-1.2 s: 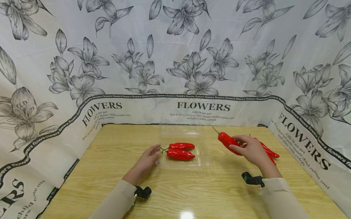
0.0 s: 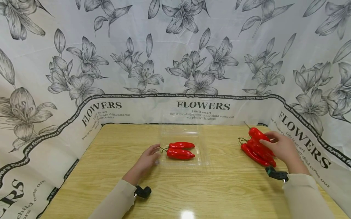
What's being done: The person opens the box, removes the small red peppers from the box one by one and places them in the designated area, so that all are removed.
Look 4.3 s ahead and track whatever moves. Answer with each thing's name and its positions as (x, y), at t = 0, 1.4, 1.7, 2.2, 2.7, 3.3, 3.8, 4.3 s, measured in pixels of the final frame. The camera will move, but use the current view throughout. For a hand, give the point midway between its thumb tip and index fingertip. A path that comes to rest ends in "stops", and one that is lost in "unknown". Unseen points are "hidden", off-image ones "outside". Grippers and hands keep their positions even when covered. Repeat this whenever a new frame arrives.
red pepper: (259, 136) (263, 143) (263, 143) (263, 144) (263, 145) hidden hidden (268, 147)
right hand: (266, 137) (272, 142) (271, 143) (271, 144) (271, 143) (261, 135) (245, 133) (231, 133)

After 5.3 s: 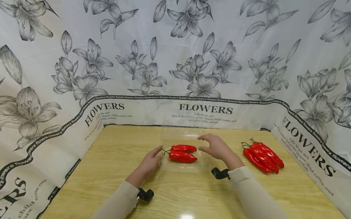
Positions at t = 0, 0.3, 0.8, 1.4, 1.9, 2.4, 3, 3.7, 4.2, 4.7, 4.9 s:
red pepper: (182, 157) (182, 157) (182, 157) (181, 157) (181, 157) (181, 156) (185, 151) (193, 147) (203, 144) (213, 144) (219, 144)
right hand: (203, 143) (197, 147) (192, 151) (188, 155) (188, 157) (189, 156) (193, 152) (201, 146) (211, 144) (222, 144) (228, 143)

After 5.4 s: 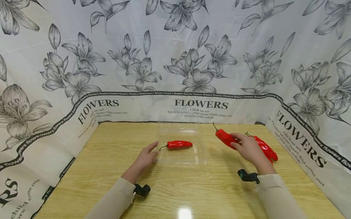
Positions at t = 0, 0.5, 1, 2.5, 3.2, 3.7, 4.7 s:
red pepper: (227, 139) (232, 138) (248, 139) (262, 142) (262, 143) (264, 174) (264, 174)
right hand: (235, 139) (246, 138) (259, 139) (272, 144) (273, 144) (271, 142) (237, 134)

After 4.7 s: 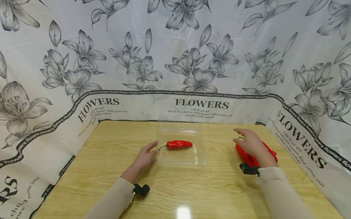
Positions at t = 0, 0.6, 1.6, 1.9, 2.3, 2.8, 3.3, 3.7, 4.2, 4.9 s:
red pepper with curved stem: (179, 145) (179, 145) (179, 145) (179, 145) (179, 145) (179, 145) (179, 145) (180, 146) (181, 145) (187, 140)
right hand: (238, 134) (218, 132) (196, 134) (192, 136) (188, 140) (184, 143) (184, 145) (185, 147) (186, 145) (192, 139)

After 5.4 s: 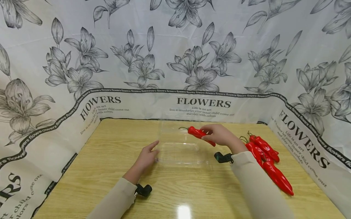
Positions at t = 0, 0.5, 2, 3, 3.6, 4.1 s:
red pepper with curved stem: (200, 134) (214, 132) (257, 137) (261, 144) (261, 146) (260, 147)
right hand: (206, 135) (220, 133) (262, 138) (267, 146) (266, 149) (264, 149)

